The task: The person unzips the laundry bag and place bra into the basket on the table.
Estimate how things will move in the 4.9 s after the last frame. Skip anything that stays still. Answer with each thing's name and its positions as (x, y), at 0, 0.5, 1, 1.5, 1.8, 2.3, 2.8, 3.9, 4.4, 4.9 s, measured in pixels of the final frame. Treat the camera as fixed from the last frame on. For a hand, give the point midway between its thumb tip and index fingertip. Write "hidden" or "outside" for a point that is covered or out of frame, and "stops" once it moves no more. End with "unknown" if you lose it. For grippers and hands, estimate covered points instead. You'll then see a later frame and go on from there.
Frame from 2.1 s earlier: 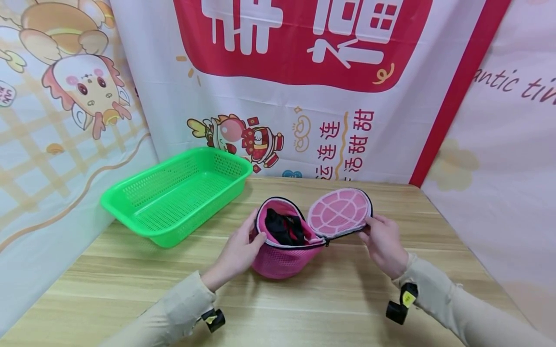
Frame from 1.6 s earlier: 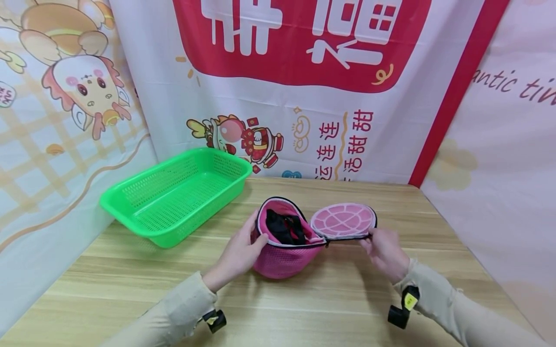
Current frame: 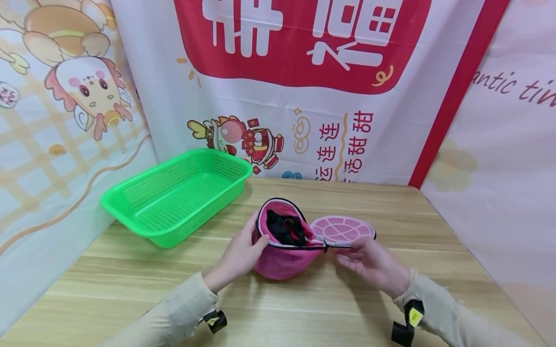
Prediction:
pink mesh laundry bag: (291, 247) (290, 247) (288, 247) (287, 247) (287, 248) (286, 251) stops
left hand: (261, 220) (260, 221) (259, 219) (258, 218) (262, 215) (281, 213) (295, 229) (276, 240) (267, 243) (256, 242)
right hand: (346, 242) (326, 253) (317, 249) (309, 249) (309, 252) stops

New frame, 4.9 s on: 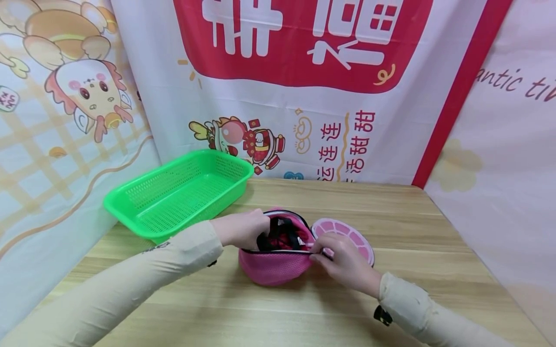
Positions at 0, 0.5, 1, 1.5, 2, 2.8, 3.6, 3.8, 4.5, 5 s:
black bra: (278, 234) (279, 230) (279, 225) (279, 212) (284, 208) (281, 194) (272, 185) (269, 181) (240, 166) (212, 165)
left hand: (256, 244) (263, 244) (264, 232) (265, 209) (266, 206) (263, 199) (259, 188) (258, 182) (220, 170) (203, 164)

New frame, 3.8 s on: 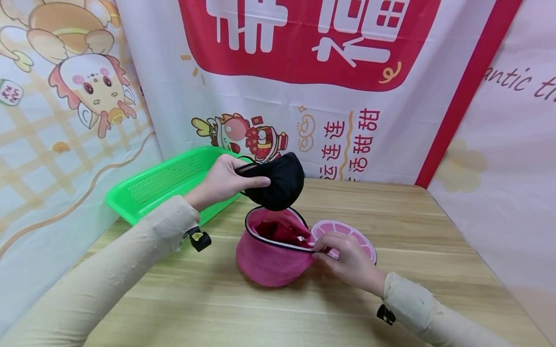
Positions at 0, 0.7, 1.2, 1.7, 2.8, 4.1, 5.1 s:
black bra: (275, 181) (245, 164) (216, 162) hidden (209, 198) stops
dark red bra: (281, 231) (281, 231) (281, 231) (281, 231) (281, 231) (281, 231) (300, 242)
left hand: (261, 180) (222, 167) (206, 161) unknown

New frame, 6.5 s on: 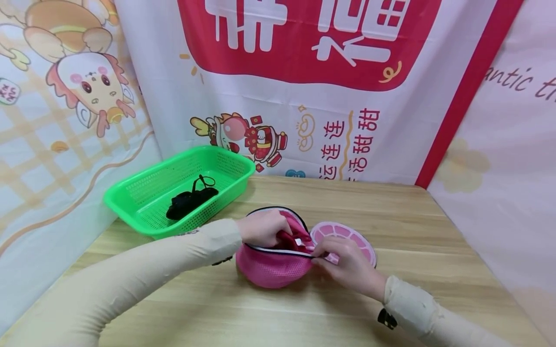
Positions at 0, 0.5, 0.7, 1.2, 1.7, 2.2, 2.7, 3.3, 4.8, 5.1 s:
dark red bra: (291, 239) (289, 235) (288, 233) (287, 232) (285, 227) (284, 223) (284, 217) (284, 212) (272, 184) (265, 177)
left hand: (283, 243) (279, 235) (277, 233) (279, 226) (280, 224) (280, 218) (276, 208) (272, 203) (257, 178) (250, 173)

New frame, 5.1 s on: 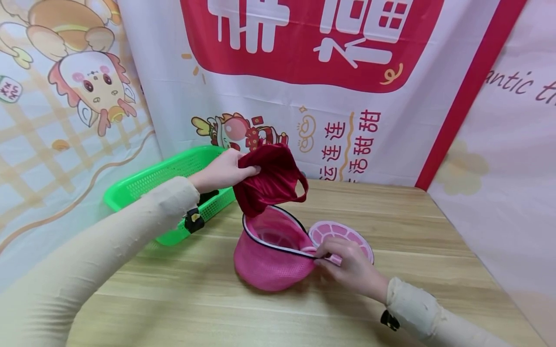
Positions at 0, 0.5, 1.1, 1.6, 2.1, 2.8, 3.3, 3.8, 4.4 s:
dark red bra: (268, 177) (256, 166) (233, 157) (218, 163) (199, 164) (187, 173) (181, 185) (179, 188) (190, 192)
left hand: (252, 173) (240, 163) (219, 155) (205, 159) (184, 160) (171, 167) (170, 177) (168, 176) (191, 169)

